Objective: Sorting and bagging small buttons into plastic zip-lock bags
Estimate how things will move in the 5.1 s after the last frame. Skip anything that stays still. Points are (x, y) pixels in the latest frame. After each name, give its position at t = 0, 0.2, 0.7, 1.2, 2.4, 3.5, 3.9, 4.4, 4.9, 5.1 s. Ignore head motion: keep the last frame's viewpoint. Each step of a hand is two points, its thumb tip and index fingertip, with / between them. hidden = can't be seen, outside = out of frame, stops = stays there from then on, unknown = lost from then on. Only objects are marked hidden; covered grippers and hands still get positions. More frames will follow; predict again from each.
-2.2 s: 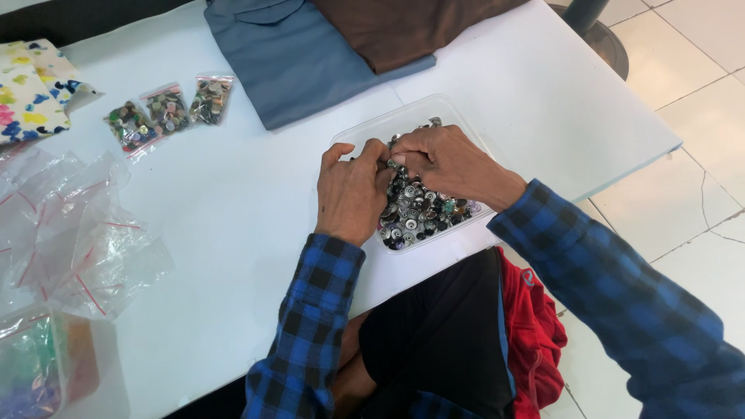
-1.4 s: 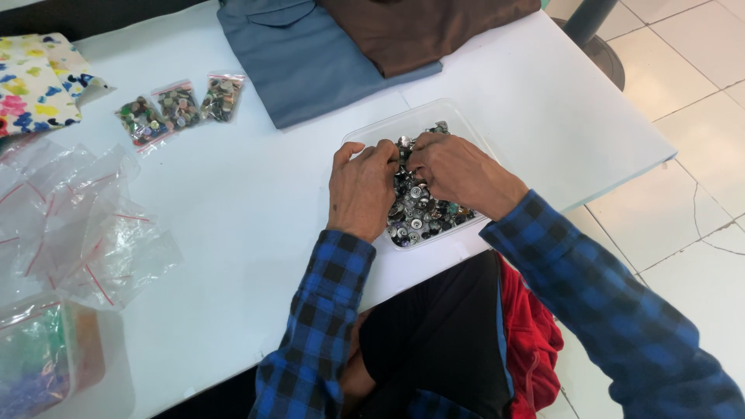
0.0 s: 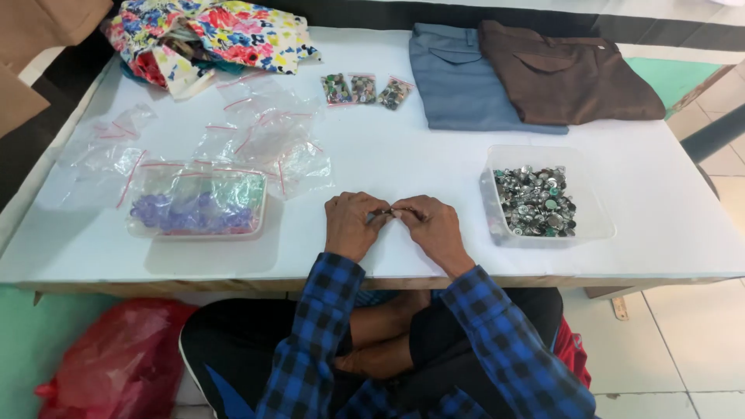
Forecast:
left hand: (387, 216)/(389, 211) (387, 216)/(391, 210) (388, 216)/(393, 212) (390, 218)/(393, 213) (532, 191)/(532, 175) (523, 189)/(529, 187) (539, 195)/(542, 187) (557, 194)/(558, 183) (434, 205)/(437, 199) (394, 224)/(397, 218)
right hand: (398, 212)/(393, 206) (400, 218)/(395, 204) (404, 220)/(398, 203) (412, 220)/(403, 202) (556, 179)/(543, 180) (538, 207)/(535, 203) (566, 181)/(561, 183) (567, 178)/(565, 180) (447, 202)/(439, 195) (408, 222)/(399, 217)

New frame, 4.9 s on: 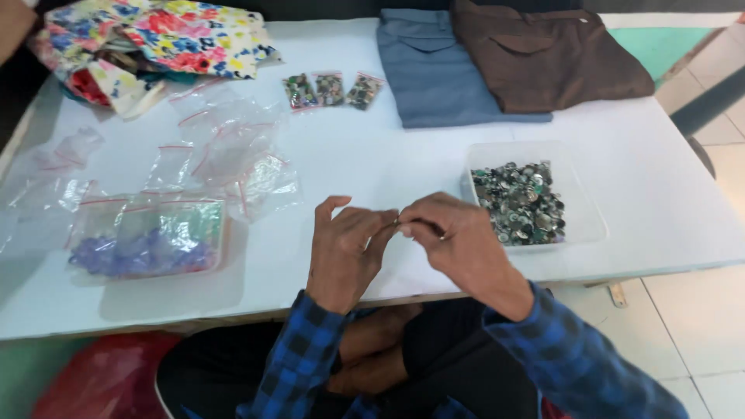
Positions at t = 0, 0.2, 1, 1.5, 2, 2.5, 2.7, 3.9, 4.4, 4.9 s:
left hand: (394, 225)/(396, 219) (359, 243)/(361, 236) (355, 246)/(352, 220) (358, 237)/(355, 218) (348, 234)/(354, 216) (365, 239)/(351, 207) (397, 221)/(391, 204) (498, 199)/(500, 200) (503, 195)/(517, 190) (373, 257)/(373, 251)
right hand: (407, 223)/(397, 216) (373, 240)/(361, 236) (372, 241)/(369, 218) (366, 235)/(362, 214) (372, 236)/(365, 212) (383, 239)/(393, 203) (460, 229)/(458, 213) (528, 204)/(526, 203) (530, 190)/(523, 178) (400, 250)/(395, 249)

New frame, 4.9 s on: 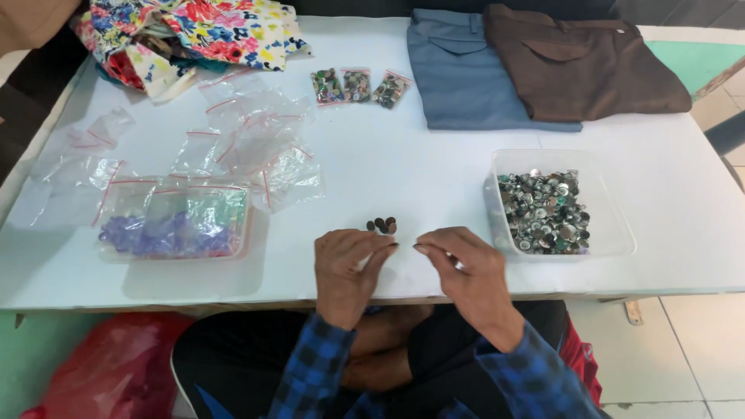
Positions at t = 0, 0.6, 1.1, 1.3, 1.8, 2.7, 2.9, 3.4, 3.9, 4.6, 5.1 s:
dark round button: (395, 244) (367, 234) (375, 227) stops
dark round button: (416, 246) (386, 234) (384, 228) stops
left hand: (393, 246)/(393, 240) (365, 241)/(363, 221) (375, 235)/(373, 215) (375, 234)/(373, 214) (376, 235)/(373, 214) (372, 234)/(373, 212) (374, 234)/(373, 213) (381, 230)/(374, 205) (537, 217)/(538, 224) (537, 210)/(548, 192) (536, 200)/(547, 197)
right hand: (421, 241)/(416, 240) (393, 240)/(393, 213) (389, 232)/(388, 211) (389, 232)/(387, 210) (394, 232)/(391, 208) (391, 232)/(392, 208) (392, 232)/(391, 207) (406, 230)/(407, 210) (569, 217)/(566, 222) (575, 199)/(563, 190) (562, 199)/(553, 184)

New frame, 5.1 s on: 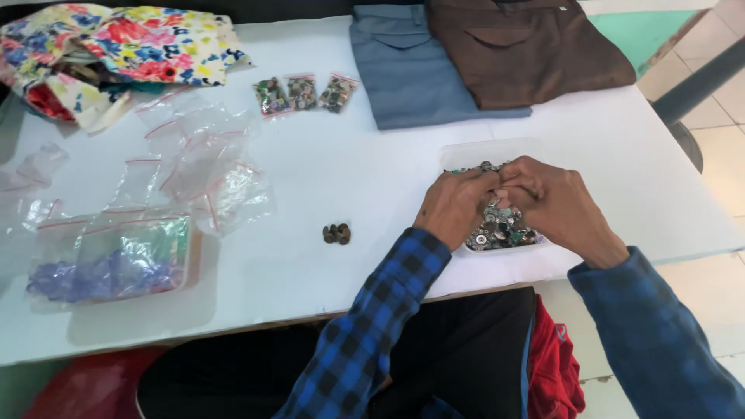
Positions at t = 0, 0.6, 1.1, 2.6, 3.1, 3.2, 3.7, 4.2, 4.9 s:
small clear zip-lock bag: hidden hidden hidden (249, 204) (268, 191) (283, 194) (304, 199) (262, 192) (294, 241)
dark round button: hidden (369, 232) (324, 243) hidden hidden hidden hidden hidden hidden
left hand: (488, 193)/(498, 190) (374, 236)/(368, 227) (327, 252)/(323, 239) (300, 251)/(304, 250) (272, 196)/(242, 170) (287, 192)/(251, 162) (316, 190)/(276, 178) (283, 207)/(281, 206) (272, 242)/(297, 245)
right hand: (508, 193)/(499, 178) (411, 259)/(402, 244) (344, 250)/(340, 224) (248, 182)/(244, 178) (289, 201)/(287, 190) (301, 203)/(303, 195) (326, 192)/(321, 191) (297, 218)/(285, 210) (324, 245)/(309, 249)

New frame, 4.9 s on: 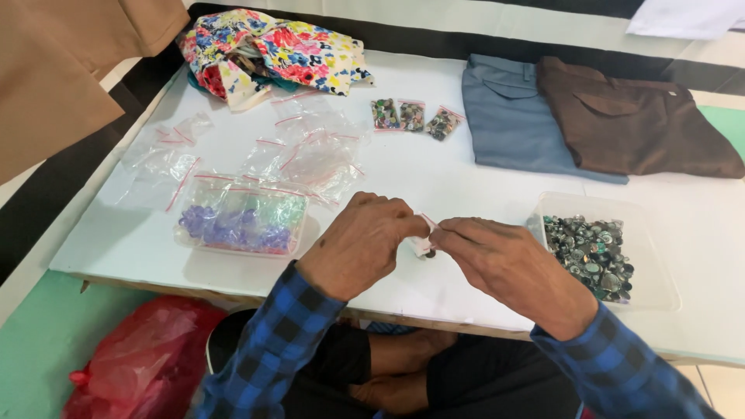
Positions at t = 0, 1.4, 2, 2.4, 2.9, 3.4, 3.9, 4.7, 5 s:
small clear zip-lock bag: (421, 236) (374, 247) (384, 249) (387, 244) (395, 253) (397, 253) (384, 234) (393, 244) (385, 241)
small bunch of dark metal buttons: (429, 247) (429, 247) (435, 245) (446, 234) (408, 227) (394, 231) (381, 234) stops
left hand: (398, 233)/(420, 241) (362, 248)/(365, 248) (373, 245)/(370, 244) (376, 238)/(380, 224) (387, 238)/(396, 206) (390, 239)/(397, 210) (374, 229)/(371, 232) (389, 237)/(386, 231) (380, 236)/(377, 229)
right hand: (452, 246)/(436, 246) (446, 249)/(442, 232) (441, 248)/(431, 234) (449, 241)/(443, 225) (409, 239)/(404, 225) (415, 230)/(402, 225) (431, 249)/(420, 233) (410, 229)/(398, 219) (421, 222)/(414, 209)

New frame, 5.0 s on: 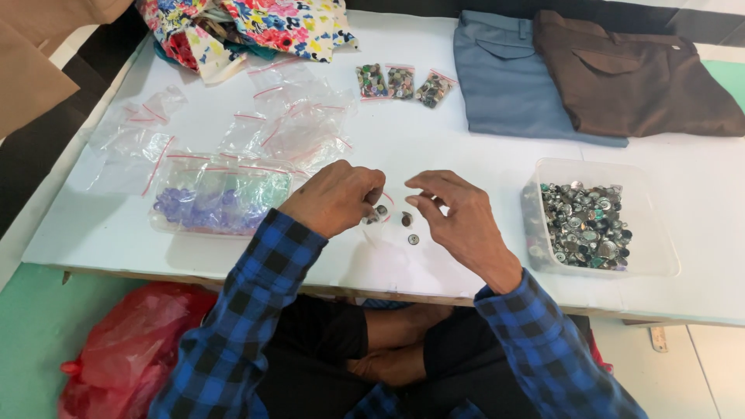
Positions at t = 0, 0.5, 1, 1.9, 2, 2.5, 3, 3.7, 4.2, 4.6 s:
small clear zip-lock bag: (376, 219) (372, 215) (376, 220) (372, 219) (374, 222) (383, 205) (388, 212) (391, 193) (390, 186) (383, 187)
small bunch of dark metal buttons: (371, 218) (368, 222) (371, 225) (368, 227) (371, 228) (379, 219) (388, 224) (389, 211) (381, 197) (371, 200)
round silver metal button: (413, 239) (413, 239) (413, 239) (401, 203) (382, 205) hidden hidden hidden hidden hidden
left hand: (370, 214)/(366, 207) (365, 211)/(361, 207) (370, 213)/(366, 208) (368, 216)/(362, 210) (369, 215)/(365, 209) (396, 202)/(376, 160) (390, 185)/(380, 179) (386, 199)/(377, 164) (382, 203)/(367, 153) (385, 210)/(363, 152)
right hand: (413, 198)/(405, 184) (415, 214)/(404, 204) (401, 204)/(389, 183) (401, 201)/(395, 195) (387, 202)/(378, 198) (398, 207)/(404, 159) (395, 186)/(391, 176) (412, 170)/(408, 165) (416, 165)/(411, 162) (400, 176)/(410, 169)

